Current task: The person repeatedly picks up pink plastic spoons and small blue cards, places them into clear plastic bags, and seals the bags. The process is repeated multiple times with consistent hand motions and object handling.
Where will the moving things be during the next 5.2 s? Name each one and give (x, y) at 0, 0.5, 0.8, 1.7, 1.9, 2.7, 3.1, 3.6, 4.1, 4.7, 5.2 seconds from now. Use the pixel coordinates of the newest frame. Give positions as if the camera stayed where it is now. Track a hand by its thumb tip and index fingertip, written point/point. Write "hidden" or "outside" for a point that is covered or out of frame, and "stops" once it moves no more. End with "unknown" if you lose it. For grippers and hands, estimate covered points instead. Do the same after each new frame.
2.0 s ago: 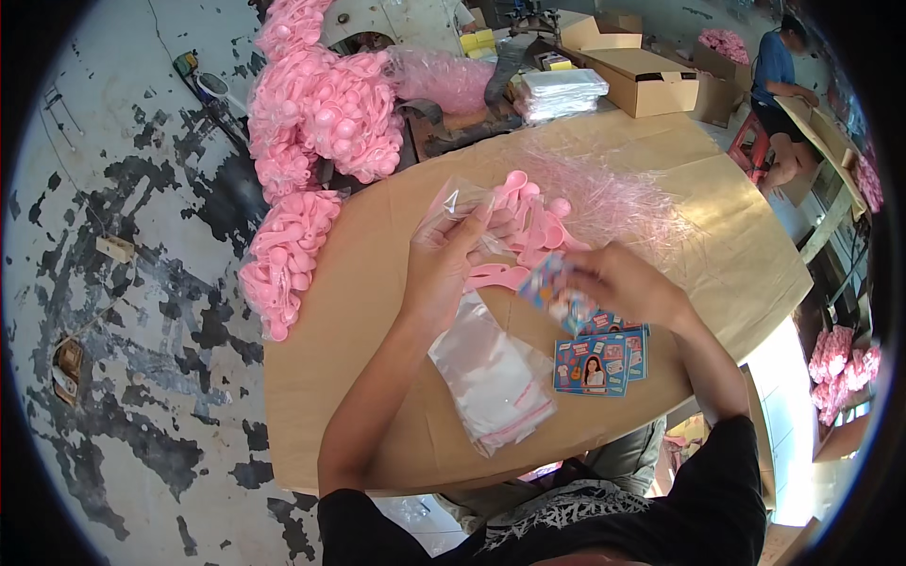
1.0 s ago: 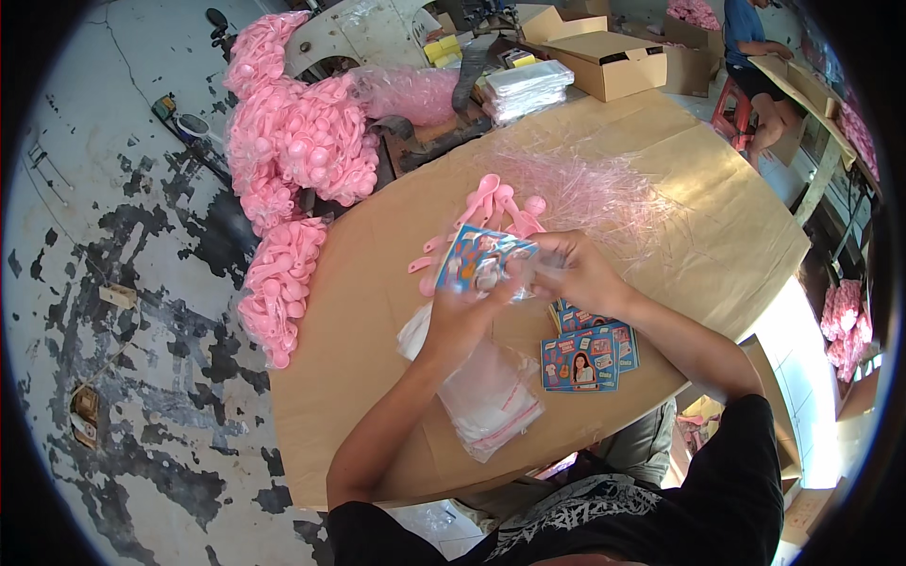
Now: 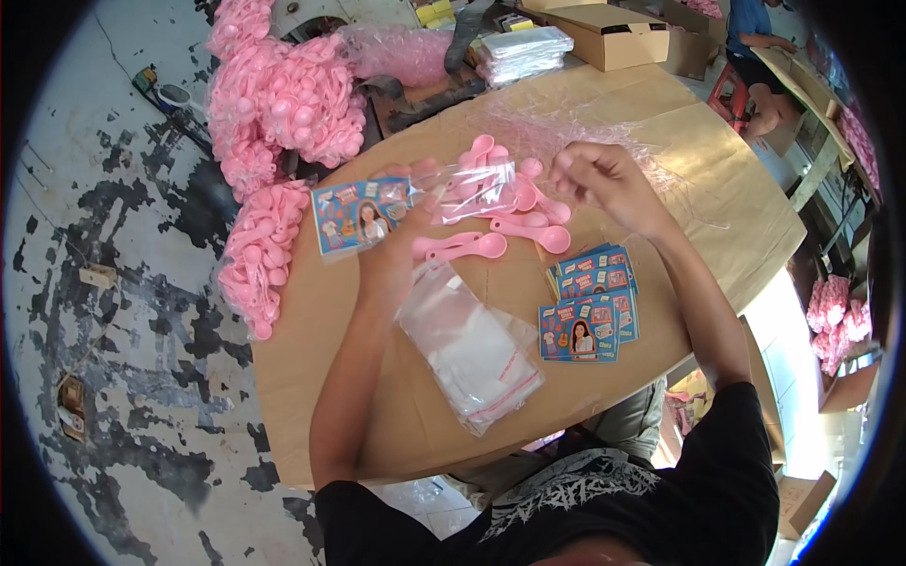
clear plastic bag: (418, 205) (419, 207) (418, 207) (466, 220) (547, 111) (494, 154) (496, 174) (502, 206) (505, 201) (500, 218) (498, 244)
blue picture card with yellow back: (364, 214) (370, 219) (373, 215) (441, 224) (521, 111) (499, 167) (504, 203) (504, 235) (507, 246) (503, 248) (495, 279)
pink plastic spoon: hidden (542, 176) (542, 179) (484, 228) (568, 120) (489, 152) (473, 165) (486, 192) (485, 207) (482, 209) (483, 228)
left hand: (430, 197)/(408, 169) (447, 220)/(418, 165) (437, 219)/(410, 162) (488, 223)/(479, 186) (433, 180)/(445, 157) (504, 168)/(493, 138) (503, 178)/(510, 158) (505, 218)/(512, 212) (503, 232)/(510, 223) (480, 170)/(485, 143) (488, 192)/(492, 176)
right hand: (554, 176)/(540, 178) (550, 188)/(544, 182) (551, 172)/(539, 187) (536, 216)/(525, 200) (616, 86)/(614, 108) (471, 90)/(499, 119) (552, 113)/(551, 119) (522, 47)/(510, 30) (499, 121)/(483, 110) (480, 149)/(477, 131) (490, 160)/(486, 152)

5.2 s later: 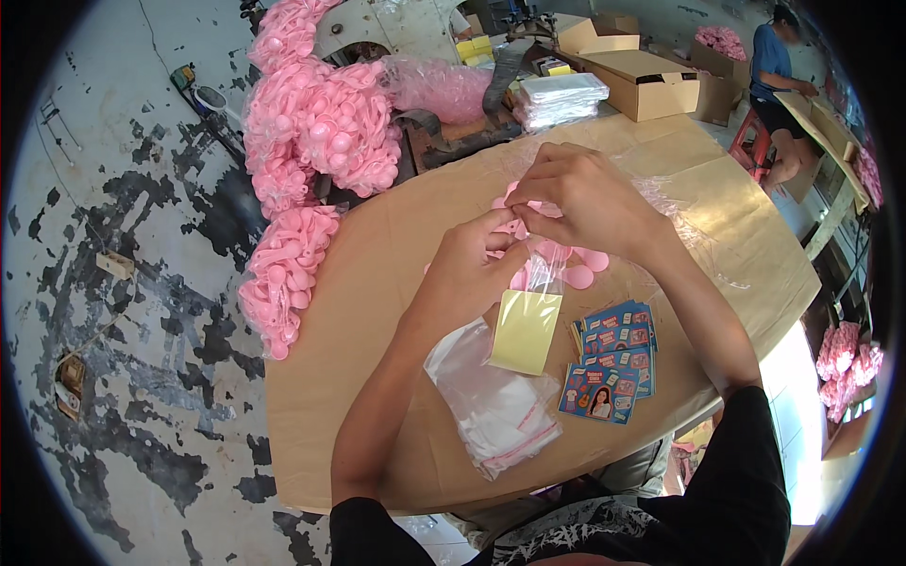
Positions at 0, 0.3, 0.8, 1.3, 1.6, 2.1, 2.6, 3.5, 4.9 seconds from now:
clear plastic bag: (531, 297) (525, 279) (523, 259) (526, 271) (525, 273) (532, 268) (526, 270) (513, 234) (520, 238)
blue picture card with yellow back: (525, 331) (521, 315) (521, 300) (520, 308) (520, 309) (524, 311) (520, 308) (521, 261) (524, 248)
pink plastic spoon: (518, 280) (515, 263) (509, 256) hidden hidden hidden hidden (497, 226) (492, 204)
left hand: (526, 245)/(531, 229) (526, 237)/(532, 219) (521, 215)/(522, 193) (525, 227)/(525, 196) (530, 232)/(527, 200) (528, 228)/(523, 190) (525, 221)/(525, 199) (480, 187)/(491, 180) (470, 193)/(484, 177)
right hand: (531, 214)/(528, 205) (529, 194)/(526, 190) (552, 164)/(540, 146) (524, 199)/(520, 183) (530, 191)/(524, 185) (538, 191)/(535, 163) (527, 176)/(521, 177) (531, 225)/(518, 210) (525, 174)/(504, 165)

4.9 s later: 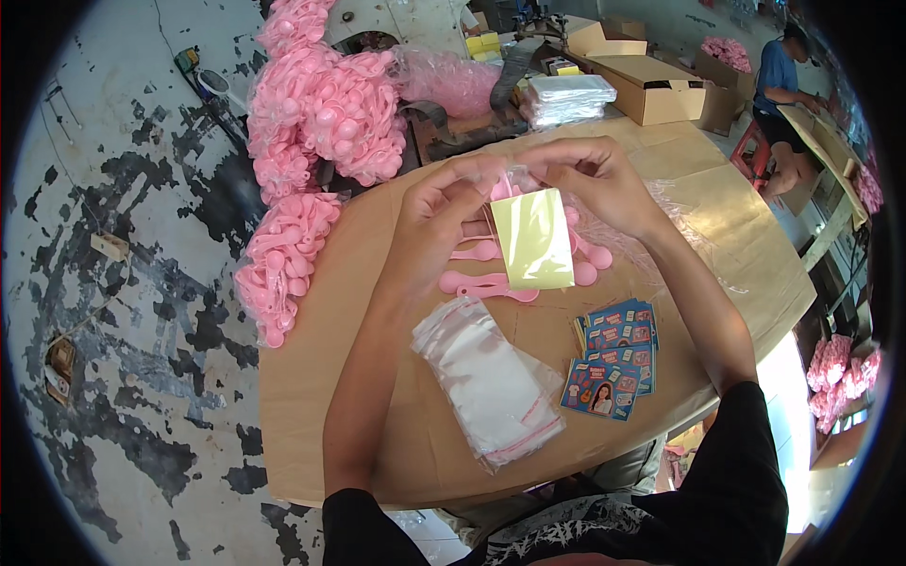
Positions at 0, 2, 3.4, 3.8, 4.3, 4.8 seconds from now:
clear plastic bag: hidden (486, 381) (477, 371) (479, 343) (480, 348) (498, 362)
right hand: (538, 166)/(518, 157) (701, 485)/(701, 483) (527, 362)/(540, 359) (535, 347)/(532, 339) (543, 351)/(539, 343) (527, 366)/(515, 357)

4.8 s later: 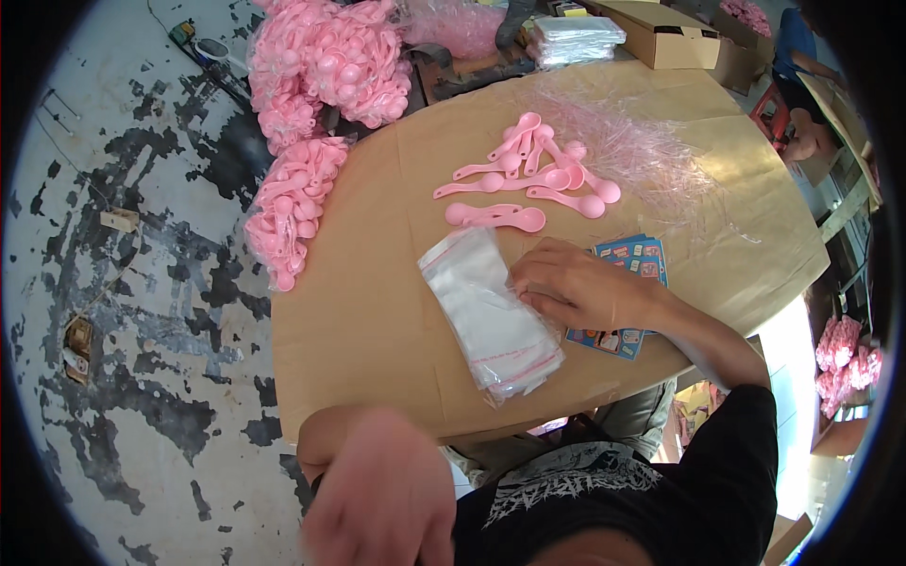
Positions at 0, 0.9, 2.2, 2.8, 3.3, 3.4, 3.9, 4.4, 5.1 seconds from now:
clear plastic bag: (488, 304) (546, 204) (461, 204) (458, 215) (455, 213) (449, 212) (481, 222) (490, 229) (488, 219)
blue picture card with yellow back: (606, 338) (606, 338) (595, 326) (561, 211) (547, 206) (542, 205) (512, 217) (500, 223) (451, 223)
pink plastic spoon: (563, 161) (563, 161) (563, 161) hidden hidden hidden hidden hidden (542, 159)
left hand: outside (476, 366)/(481, 353) (481, 189)/(498, 180) (478, 196)/(480, 185) (481, 194)/(495, 186) (482, 192)/(492, 181) (515, 212)/(506, 187) (503, 211)/(511, 176) (504, 219)/(485, 182)
right hand: (520, 308)/(508, 299) (563, 191)/(555, 193) (590, 328)/(583, 294) (564, 196)/(553, 195) (554, 208)/(549, 200) (551, 212)/(546, 202) (547, 230)/(536, 225) (532, 221)/(523, 221) (536, 134)/(544, 129)

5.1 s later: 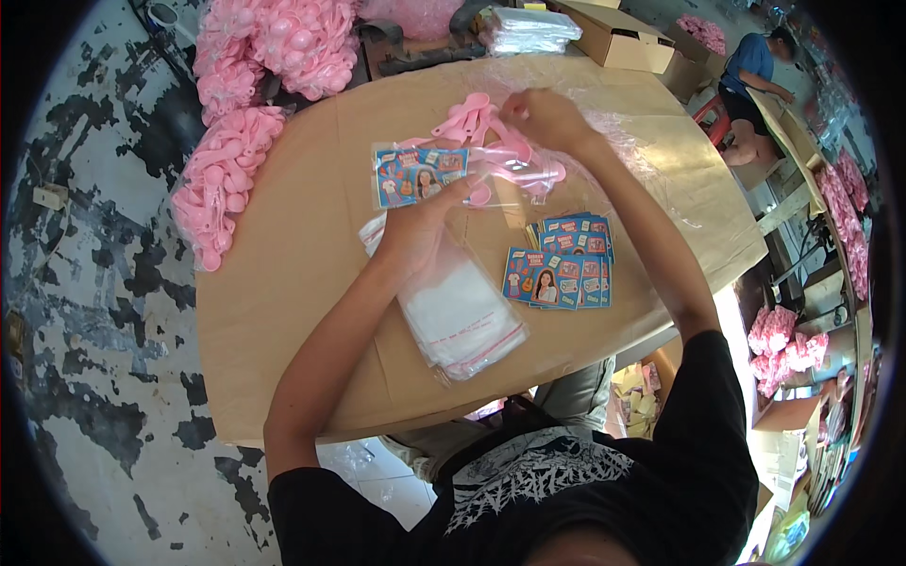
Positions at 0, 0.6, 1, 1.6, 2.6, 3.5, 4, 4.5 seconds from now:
clear plastic bag: (460, 175) (454, 172) (462, 171) (459, 140) (474, 187) (482, 215) (491, 216) (482, 205)
blue picture card with yellow back: (422, 177) (413, 175) (414, 175) (438, 149) (489, 223) (489, 235) (495, 236) (490, 223)
pink plastic spoon: (507, 136) (560, 108) (516, 164) (481, 132) (464, 194) (467, 192) (477, 191) (469, 179)
left hand: (472, 181)/(456, 145) (462, 170)/(449, 140) (457, 173)/(446, 138) (441, 153)/(452, 132) (501, 219)/(499, 187) (456, 176)/(447, 146) (465, 184)/(461, 156) (454, 165)/(459, 160)
right hand: (505, 112)/(511, 109) (605, 110)/(601, 112) (569, 156)/(558, 161) (540, 97)/(528, 96) (514, 80)/(497, 70) (460, 150)/(454, 134) (477, 127)/(485, 119) (577, 97)/(561, 81)

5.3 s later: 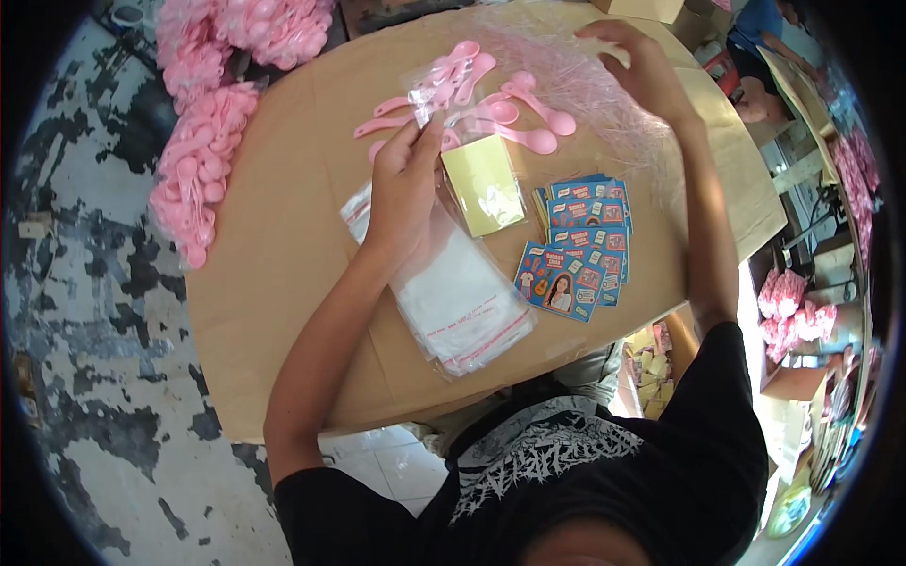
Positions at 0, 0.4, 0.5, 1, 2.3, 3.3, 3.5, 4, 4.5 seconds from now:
clear plastic bag: (467, 158) (486, 159) (487, 154) (489, 162) (515, 173) hidden hidden hidden hidden
blue picture card with yellow back: (483, 185) (495, 186) (495, 180) (491, 181) (516, 184) hidden hidden hidden hidden
pink plastic spoon: (452, 140) (466, 137) (469, 133) (462, 133) (489, 131) hidden hidden hidden hidden
clear plastic bag: hidden hidden hidden hidden (452, 282) (452, 282) (444, 279) (428, 256) (433, 259)
left hand: (444, 121)/(464, 121) (452, 121)/(467, 114) (452, 121)/(469, 113) (447, 125)/(466, 115) (505, 171)/(487, 148) (416, 109)/(447, 105) (386, 103)/(428, 97) (368, 98)/(401, 109) (375, 101)/(401, 138)
right hand: (598, 55)/(587, 42) (495, 143)/(486, 130) (495, 134)/(487, 126) (500, 135)/(479, 120) (534, 139)/(511, 118) (483, 255)/(508, 228) (470, 248)/(500, 241) (486, 237)/(496, 239) (475, 229)/(478, 191)

